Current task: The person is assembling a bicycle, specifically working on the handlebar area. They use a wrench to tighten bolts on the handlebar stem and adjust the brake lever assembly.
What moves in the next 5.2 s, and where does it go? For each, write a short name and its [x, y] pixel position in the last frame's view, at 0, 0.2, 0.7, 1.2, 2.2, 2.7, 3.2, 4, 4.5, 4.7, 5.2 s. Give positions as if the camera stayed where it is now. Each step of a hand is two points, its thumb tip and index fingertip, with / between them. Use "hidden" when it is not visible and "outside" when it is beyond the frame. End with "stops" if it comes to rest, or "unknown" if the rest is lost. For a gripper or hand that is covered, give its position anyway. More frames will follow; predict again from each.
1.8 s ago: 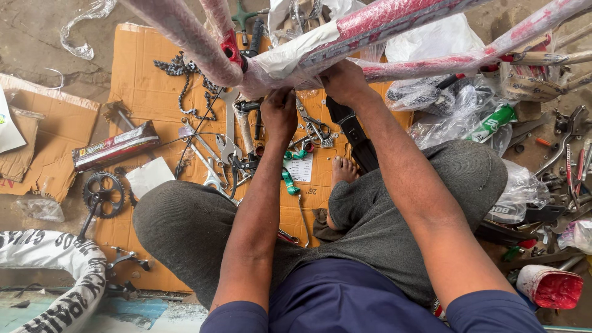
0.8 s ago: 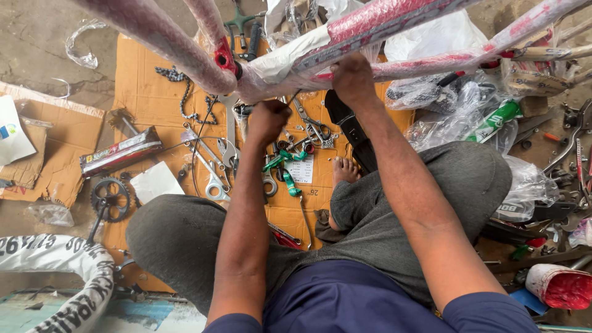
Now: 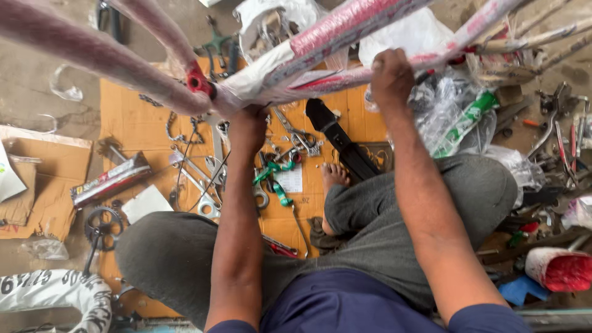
black brake cable: [231, 150] [265, 102] [252, 115] [250, 114] [250, 111] [249, 112] [255, 109] [257, 113] [262, 107] [262, 108] [270, 98]
left hand: [267, 108]/[264, 106] [315, 108]/[310, 94] [367, 70]/[363, 71] [356, 74]/[358, 74] [348, 73]/[356, 58] [360, 80]/[364, 76] [347, 66]/[345, 71] [359, 68]/[355, 72] [378, 64]/[371, 67] [377, 63]/[367, 65] [368, 70]/[367, 69]
right hand: [378, 58]/[379, 60] [386, 61]/[387, 59] [392, 66]/[394, 56] [377, 74]/[382, 66] [377, 75]/[384, 63] [382, 77]/[383, 65] [448, 84]/[447, 64] [416, 76]/[424, 67] [420, 68]/[427, 60] [421, 68]/[428, 61] [437, 60]/[443, 51]

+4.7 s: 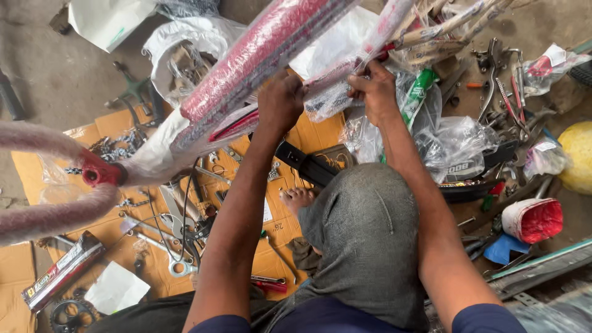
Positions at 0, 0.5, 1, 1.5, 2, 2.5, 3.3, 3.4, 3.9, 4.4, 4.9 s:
black brake cable: [197, 161] [203, 148] [206, 154] [174, 163] [165, 170] stops
large flat steel spanner: [172, 211] [172, 211] [172, 211] [172, 211] [172, 211] [156, 174] [144, 199] [142, 203] [129, 230] stops
left hand: [305, 84]/[296, 88] [298, 93]/[297, 92] [284, 101]/[283, 97] [291, 105]/[292, 92] [123, 197]/[125, 198] [170, 178]/[162, 175] [172, 153]/[169, 155] [171, 146]/[169, 152] [143, 167]/[139, 162] [175, 170]/[178, 175] [174, 173]/[175, 168]
right hand: [350, 79]/[355, 70] [363, 67]/[366, 58] [375, 58]/[370, 60] [395, 32]/[392, 42] [417, 30]/[413, 36] [376, 70]/[375, 69] [299, 163]/[295, 142] [298, 161]/[296, 142] [288, 169]/[283, 150] [285, 170]/[276, 147] [295, 158]/[291, 139]

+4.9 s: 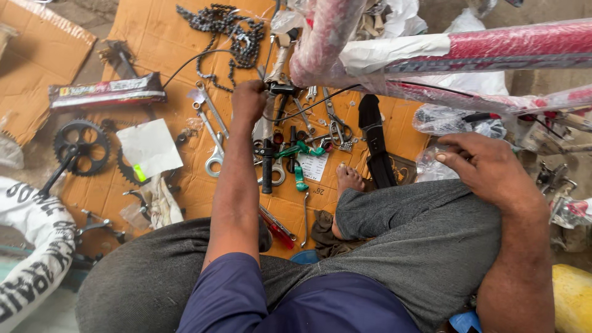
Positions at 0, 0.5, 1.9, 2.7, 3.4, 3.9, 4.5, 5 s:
black brake cable: [352, 87] [352, 87] [352, 87] [306, 93] [318, 89] stops
left hand: [264, 91]/[266, 88] [243, 110]/[242, 109] [283, 73]/[280, 70] [250, 117]/[241, 102] [205, 165]/[201, 150] [213, 167]/[214, 166] [202, 194]/[203, 192] [138, 209]/[130, 208]
right hand: [441, 157]/[443, 140] [441, 151]/[444, 132] [409, 156]/[411, 138] [265, 93]/[267, 74] [278, 154]/[278, 145] [224, 148]/[229, 142] [218, 145]/[219, 132] [211, 143]/[213, 139]

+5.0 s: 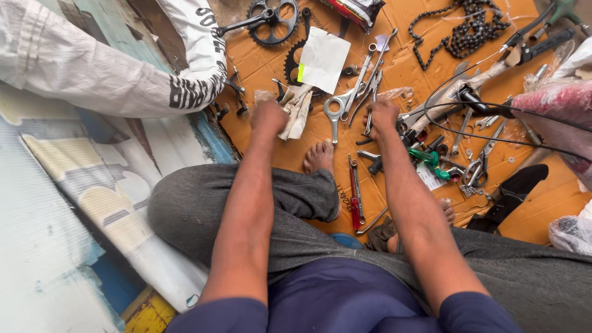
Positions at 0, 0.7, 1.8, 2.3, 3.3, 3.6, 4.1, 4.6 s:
black brake caliper with pads: [233, 93] [243, 101] [563, 197] outside [528, 205] [539, 163] [486, 152] [513, 173]
small silver wrench: [372, 106] [390, 119] [552, 208] [504, 218] [497, 189] [524, 195] [469, 178] [496, 183]
left hand: [280, 112]/[274, 107] [265, 109]/[259, 105] [497, 155]/[480, 108] [509, 204]/[527, 124] [483, 145]/[557, 133] [512, 158]/[483, 106] [496, 127]/[477, 83] [499, 155]/[508, 114]
right hand: [368, 105]/[370, 102] [416, 140]/[411, 140] [515, 186]/[510, 177] [482, 198]/[500, 190] [516, 182]/[483, 175] [492, 179]/[501, 177] [453, 198]/[464, 169] [487, 187]/[491, 177]

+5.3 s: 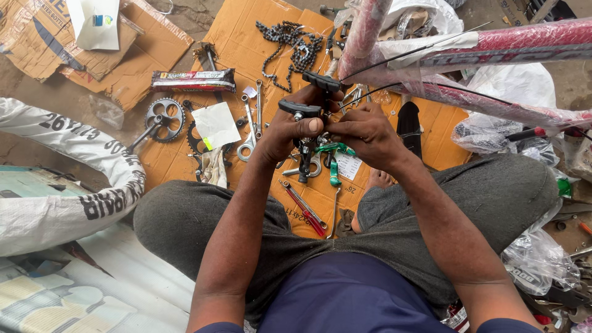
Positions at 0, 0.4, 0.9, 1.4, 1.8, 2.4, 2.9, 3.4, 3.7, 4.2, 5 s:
black brake caliper with pads: [312, 106] [319, 115] [313, 109] [309, 97] [305, 105] [307, 104] [314, 109] [294, 95] [292, 92] [307, 104] [297, 94]
left hand: [317, 126]/[338, 93] [321, 129]/[344, 107] [337, 126]/[310, 71] [328, 114]/[322, 79] [322, 115]/[319, 89] [314, 107]/[326, 85] [321, 116]/[336, 102] [318, 107]/[307, 76] [322, 106]/[302, 71] [332, 114]/[304, 72] [329, 101]/[293, 83]
right hand: [334, 139]/[328, 132] [331, 151]/[326, 146] [318, 144]/[315, 140] [327, 126]/[326, 121] [324, 128]/[323, 119] [336, 136]/[329, 125] [333, 145]/[329, 138] [323, 126]/[319, 129] [318, 132]/[314, 132] [325, 136]/[321, 131] [318, 139]/[314, 124]

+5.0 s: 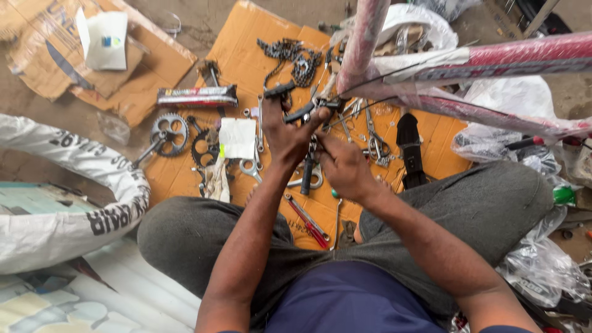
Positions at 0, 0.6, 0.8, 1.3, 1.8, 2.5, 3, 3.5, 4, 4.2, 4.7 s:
black brake caliper with pads: [296, 109] [314, 118] [305, 116] [301, 112] [300, 111] [296, 114] [284, 112] [278, 109] [288, 111] [253, 98] [271, 104]
small silver wrench: [316, 141] [331, 130] [336, 126] [337, 125] [339, 123] [331, 140] [335, 141] [340, 135] [337, 154] [344, 168] [528, 121]
left hand: [327, 115]/[292, 99] [334, 120]/[328, 133] [322, 104]/[319, 125] [326, 103]/[318, 120] [324, 104]/[315, 114] [314, 103]/[310, 106] [291, 95]/[291, 99] [273, 86]/[282, 88] [275, 83]/[293, 92] [211, 70]/[246, 83] [256, 79]/[273, 78]
right hand: [317, 151]/[313, 137] [349, 127]/[348, 131] [337, 127]/[335, 132] [323, 136]/[319, 134] [327, 132]/[325, 136] [320, 144]/[328, 148] [321, 153]/[315, 142] [328, 150]/[328, 146] [327, 155]/[330, 159] [342, 158]/[344, 162] [548, 103]/[516, 110]

